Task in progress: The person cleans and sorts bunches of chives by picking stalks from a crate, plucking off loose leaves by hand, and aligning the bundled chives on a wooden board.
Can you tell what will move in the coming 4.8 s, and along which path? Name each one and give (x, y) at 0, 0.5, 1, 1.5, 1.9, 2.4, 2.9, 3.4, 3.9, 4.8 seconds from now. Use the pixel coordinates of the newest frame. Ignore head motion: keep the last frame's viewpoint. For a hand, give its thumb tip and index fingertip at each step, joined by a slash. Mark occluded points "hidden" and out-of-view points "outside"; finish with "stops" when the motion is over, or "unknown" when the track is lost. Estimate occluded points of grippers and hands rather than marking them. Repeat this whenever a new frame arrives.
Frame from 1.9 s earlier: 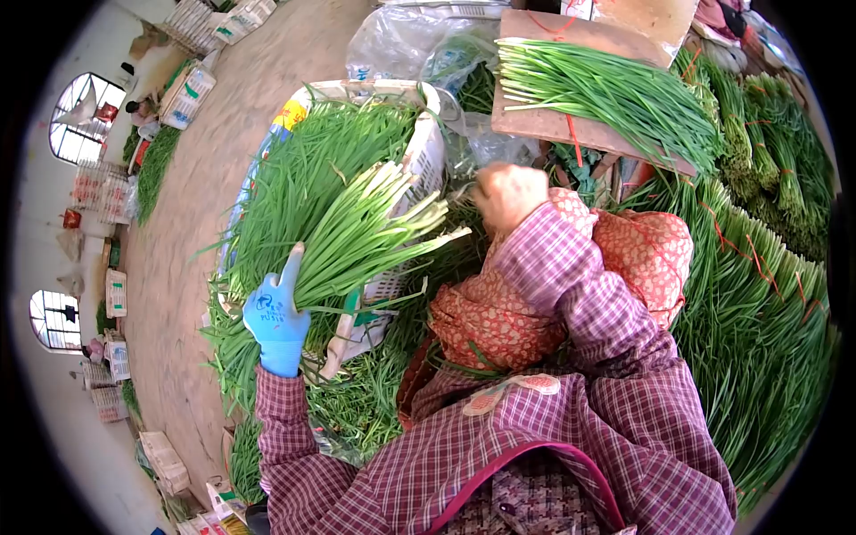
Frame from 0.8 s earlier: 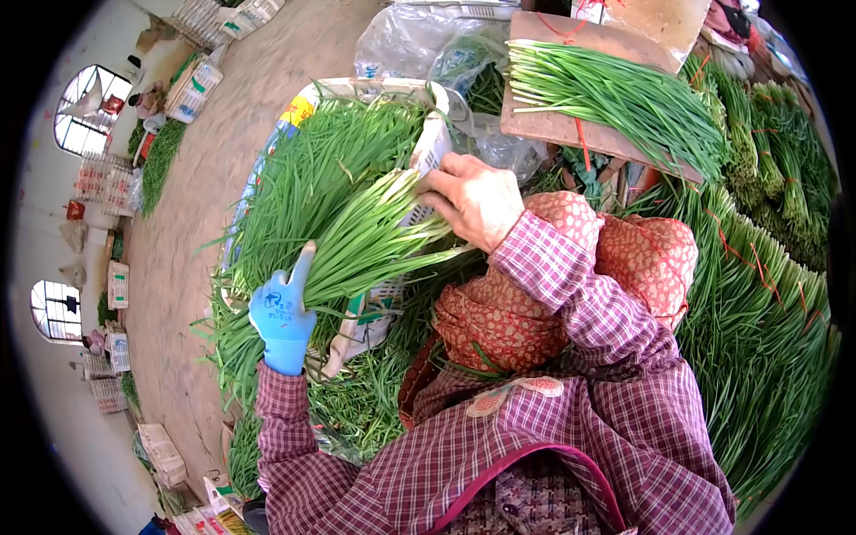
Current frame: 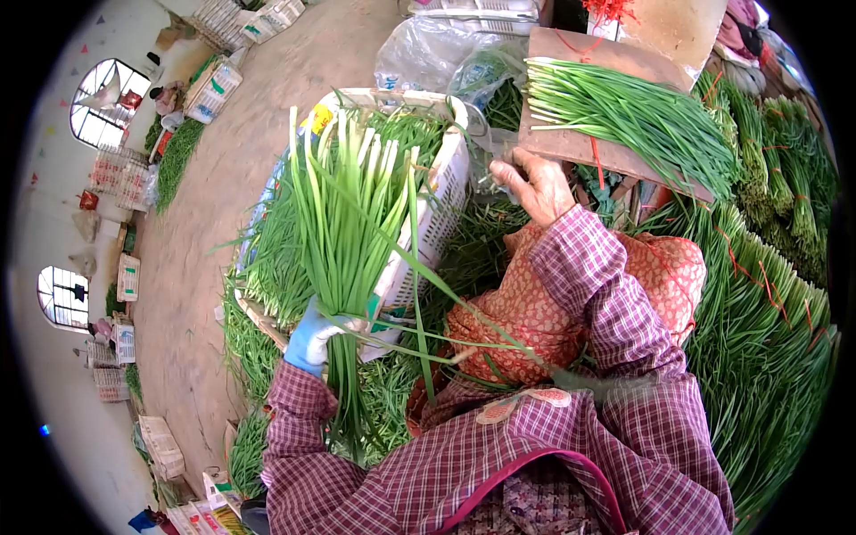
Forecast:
bunch of green chives: (348, 247) (378, 247) (366, 270) (402, 276) (416, 275) (424, 280) (432, 285) (432, 289) (423, 289) (422, 287)
left hand: (361, 323)/(361, 295) (394, 324)/(389, 299) (375, 342)/(377, 312) (400, 356)/(410, 325) (410, 354)/(419, 336) (429, 357)/(429, 331) (434, 359)/(432, 331) (433, 362)/(427, 327) (425, 364)/(428, 339) (427, 357)/(427, 340)
right hand: (496, 164)/(502, 162) (411, 198)/(435, 177) (499, 129)/(508, 111) (402, 203)/(412, 165) (446, 140)/(438, 167) (422, 204)/(443, 170) (475, 151)/(456, 170) (437, 206)/(443, 185) (488, 142)/(492, 132) (445, 189)/(447, 178)

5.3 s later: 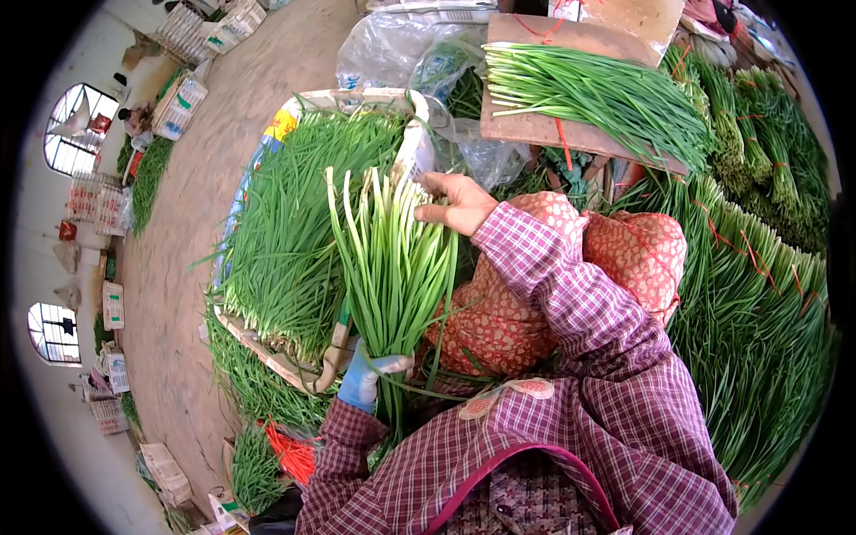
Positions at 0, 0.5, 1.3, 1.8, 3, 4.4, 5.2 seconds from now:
bunch of green chives: (392, 286) (390, 281) (355, 292) (348, 267) (399, 257) (427, 266) (451, 259)
left hand: (401, 355)/(410, 347) (383, 355)/(399, 340) (367, 351)/(381, 347) (368, 325)/(386, 320) (278, 172)/(343, 124) (339, 179)/(376, 135) (371, 181)/(391, 156)
right hand: (414, 215)/(411, 182) (414, 185)/(414, 180) (424, 193)/(437, 182) (424, 175)/(440, 129) (403, 200)/(366, 214) (389, 54)/(399, 45) (342, 124)/(336, 91)

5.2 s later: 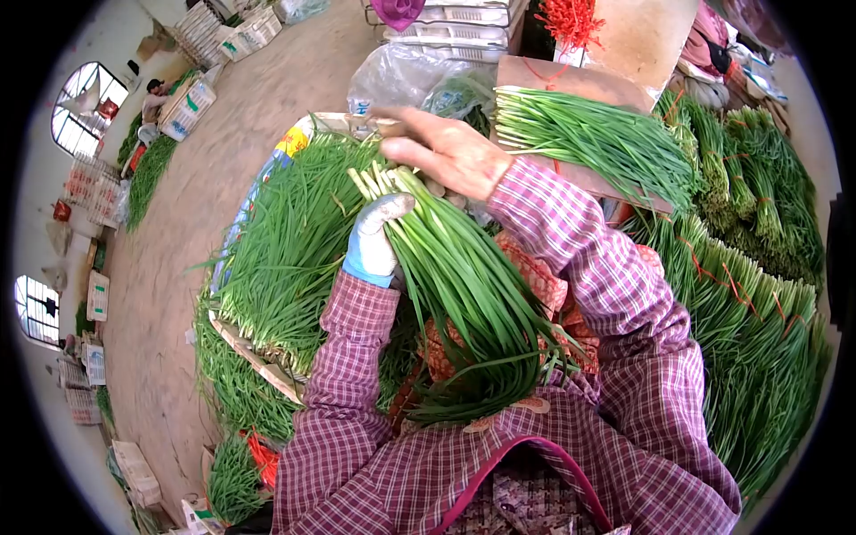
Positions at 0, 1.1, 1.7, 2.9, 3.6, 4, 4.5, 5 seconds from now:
bunch of green chives: (461, 278) (246, 196) (440, 281) (436, 291) (443, 288) (447, 290) (463, 292) (464, 291)
single chive leaf: hidden hidden hidden (452, 273) (574, 258) (590, 265) hidden hidden
left hand: (397, 202)/(415, 182) (391, 175)/(379, 153) (558, 325)/(557, 319) (559, 340)/(563, 331) (563, 327)/(551, 328) (566, 336)/(564, 330) (576, 346)/(578, 333) (577, 346)/(577, 336)
right hand: (385, 148)/(376, 117) (483, 218)/(480, 192) (508, 243)/(502, 229) (469, 282)/(473, 273) (595, 220)/(592, 219) (600, 190)/(587, 187) (467, 252)/(476, 241) (542, 220)/(541, 220)

